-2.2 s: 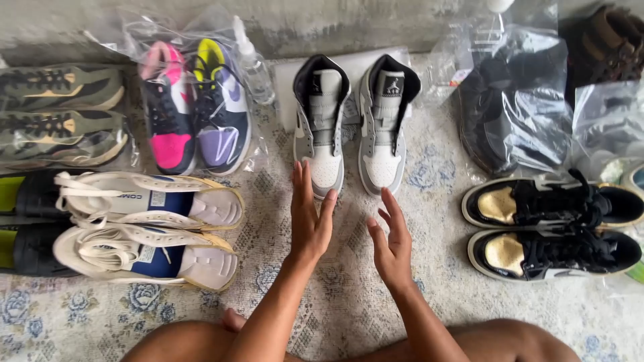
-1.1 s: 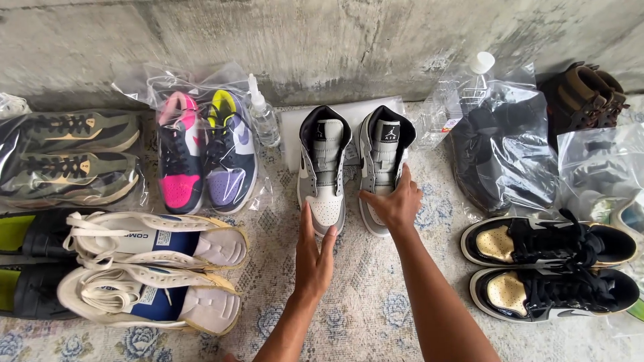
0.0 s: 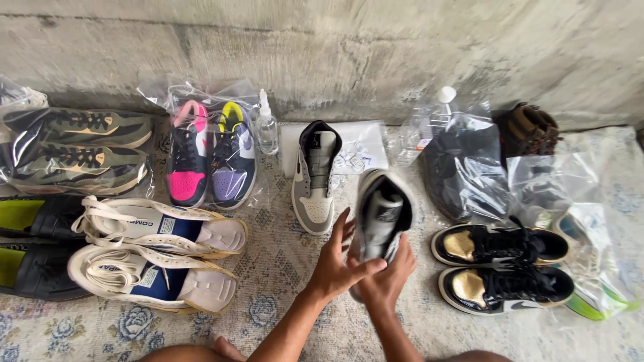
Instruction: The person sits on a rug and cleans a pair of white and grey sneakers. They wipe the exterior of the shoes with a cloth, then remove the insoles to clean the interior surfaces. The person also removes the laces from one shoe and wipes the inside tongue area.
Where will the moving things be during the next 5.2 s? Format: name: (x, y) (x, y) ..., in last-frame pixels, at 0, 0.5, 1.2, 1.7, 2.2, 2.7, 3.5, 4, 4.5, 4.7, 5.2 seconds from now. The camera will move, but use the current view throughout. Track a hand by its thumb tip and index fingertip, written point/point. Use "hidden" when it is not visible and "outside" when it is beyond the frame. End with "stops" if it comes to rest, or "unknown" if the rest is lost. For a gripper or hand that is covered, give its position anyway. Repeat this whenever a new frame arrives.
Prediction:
white and grey high-top sneaker: (380, 229) (324, 251) (391, 236) (386, 233) (388, 228) (406, 250) (399, 289) (391, 289) (411, 301) (406, 294) (383, 290)
white and grey high-top sneaker: (316, 178) (316, 178) (316, 178) (327, 173) (317, 175) (323, 244) (338, 307) (326, 285) (322, 285) (321, 282) (326, 287)
left hand: (381, 265)/(347, 208) (333, 257)/(328, 242) (389, 310)/(372, 238) (342, 199)/(297, 179) (334, 180)/(295, 167) (327, 257)/(313, 242) (352, 314)/(351, 296) (334, 296)/(332, 278) (342, 295)/(307, 260) (343, 293)/(297, 257) (352, 296)/(306, 258)
right hand: (353, 260)/(405, 233) (324, 312)/(333, 279) (379, 269)/(420, 227) (369, 260)/(401, 218) (367, 252)/(405, 215) (387, 279)/(421, 228) (386, 321)/(385, 296) (385, 316)/(385, 296) (403, 324)/(382, 281) (375, 320)/(414, 278) (361, 312)/(415, 281)

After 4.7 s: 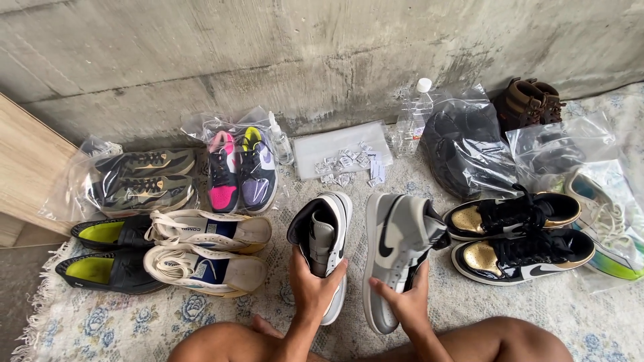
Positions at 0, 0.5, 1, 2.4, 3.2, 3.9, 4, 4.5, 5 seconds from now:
white and grey high-top sneaker: (399, 256) (379, 255) (403, 255) (381, 259) stops
white and grey high-top sneaker: (323, 251) (325, 253) (319, 249) (344, 260) (340, 261) (338, 266) (337, 266) (333, 268) (325, 269)
left hand: (346, 261)/(304, 236) (351, 261)/(312, 235) (319, 257)/(344, 247) (362, 266)/(322, 235) (328, 256)/(326, 246) (322, 260)/(320, 243) (325, 257)/(321, 242) (331, 257)/(322, 240) (337, 254)/(327, 217)
right hand: (372, 279)/(411, 246) (366, 280)/(407, 245) (404, 277)/(384, 245) (364, 278)/(404, 239) (345, 273)/(358, 259) (363, 269)/(363, 256) (357, 268)/(362, 256) (333, 231)/(336, 216) (339, 249)/(334, 238)

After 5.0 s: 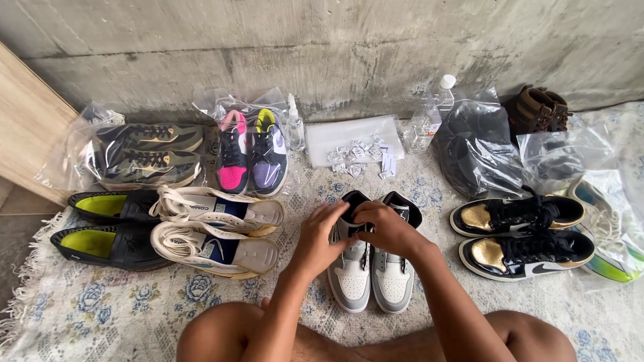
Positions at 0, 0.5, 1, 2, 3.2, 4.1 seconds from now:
left hand: (355, 240)/(347, 203) (343, 220)/(337, 219) (342, 209)/(332, 220) (342, 206)/(336, 214) (352, 243)/(341, 231) (349, 224)/(338, 236)
right hand: (358, 236)/(352, 225) (366, 223)/(361, 215) (371, 215)/(366, 214) (368, 214)/(368, 216) (357, 244)/(362, 231) (354, 254)/(367, 240)

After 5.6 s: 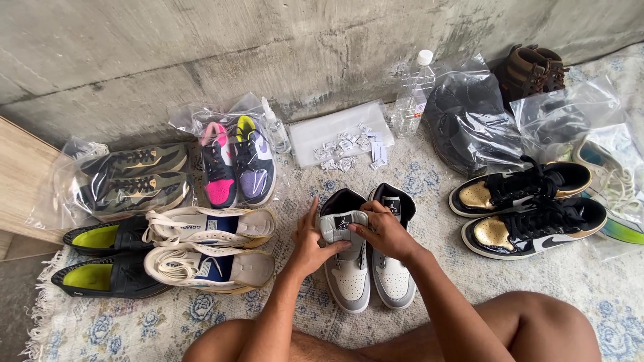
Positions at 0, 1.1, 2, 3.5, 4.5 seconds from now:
left hand: (349, 243)/(311, 199) (352, 255)/(339, 222) (342, 234)/(343, 229) (328, 244)/(319, 236) (319, 215)/(314, 205)
right hand: (351, 228)/(358, 229) (351, 227)/(355, 229) (350, 226)/(358, 226) (364, 268)/(358, 243) (354, 262)/(361, 225)

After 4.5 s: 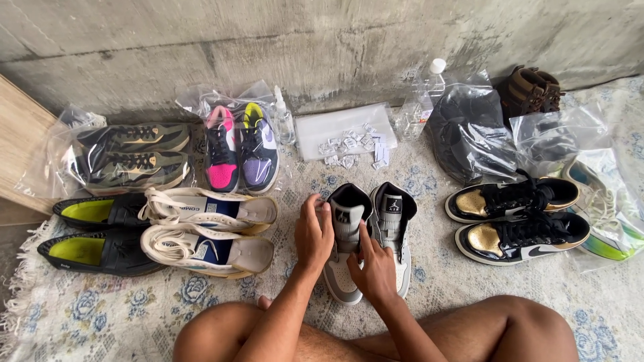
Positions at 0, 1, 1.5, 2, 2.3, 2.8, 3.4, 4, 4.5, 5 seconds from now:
left hand: (326, 206)/(320, 196) (375, 242)/(374, 240) (375, 246)/(377, 233) (388, 251)/(390, 236) (386, 261)/(384, 251) (383, 229)/(375, 249) (377, 219)/(377, 238) (382, 222)/(385, 233) (391, 233)/(385, 240) (386, 299)/(389, 290)
right hand: (354, 256)/(363, 220) (420, 247)/(427, 212) (412, 254)/(409, 240) (406, 255)/(404, 248) (410, 253)/(407, 249) (404, 239)/(407, 242) (417, 224)/(411, 236) (408, 238)/(408, 227) (407, 234)/(411, 239) (415, 296)/(406, 286)

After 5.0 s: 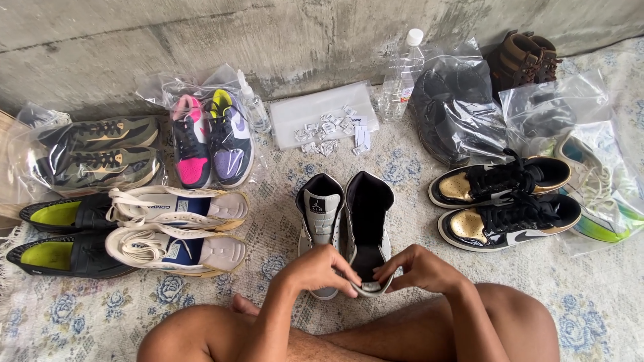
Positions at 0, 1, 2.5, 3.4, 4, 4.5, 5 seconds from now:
left hand: (355, 297)/(360, 286) (364, 231)/(363, 202) (357, 239)/(349, 230) (356, 242)/(350, 235) (361, 257)/(351, 215) (358, 231)/(360, 219) (346, 232)/(299, 208)
right hand: (387, 292)/(378, 282) (383, 234)/(399, 188) (385, 234)/(385, 230) (368, 244)/(373, 232) (385, 266)/(376, 259) (378, 239)/(381, 216) (351, 240)/(394, 201)

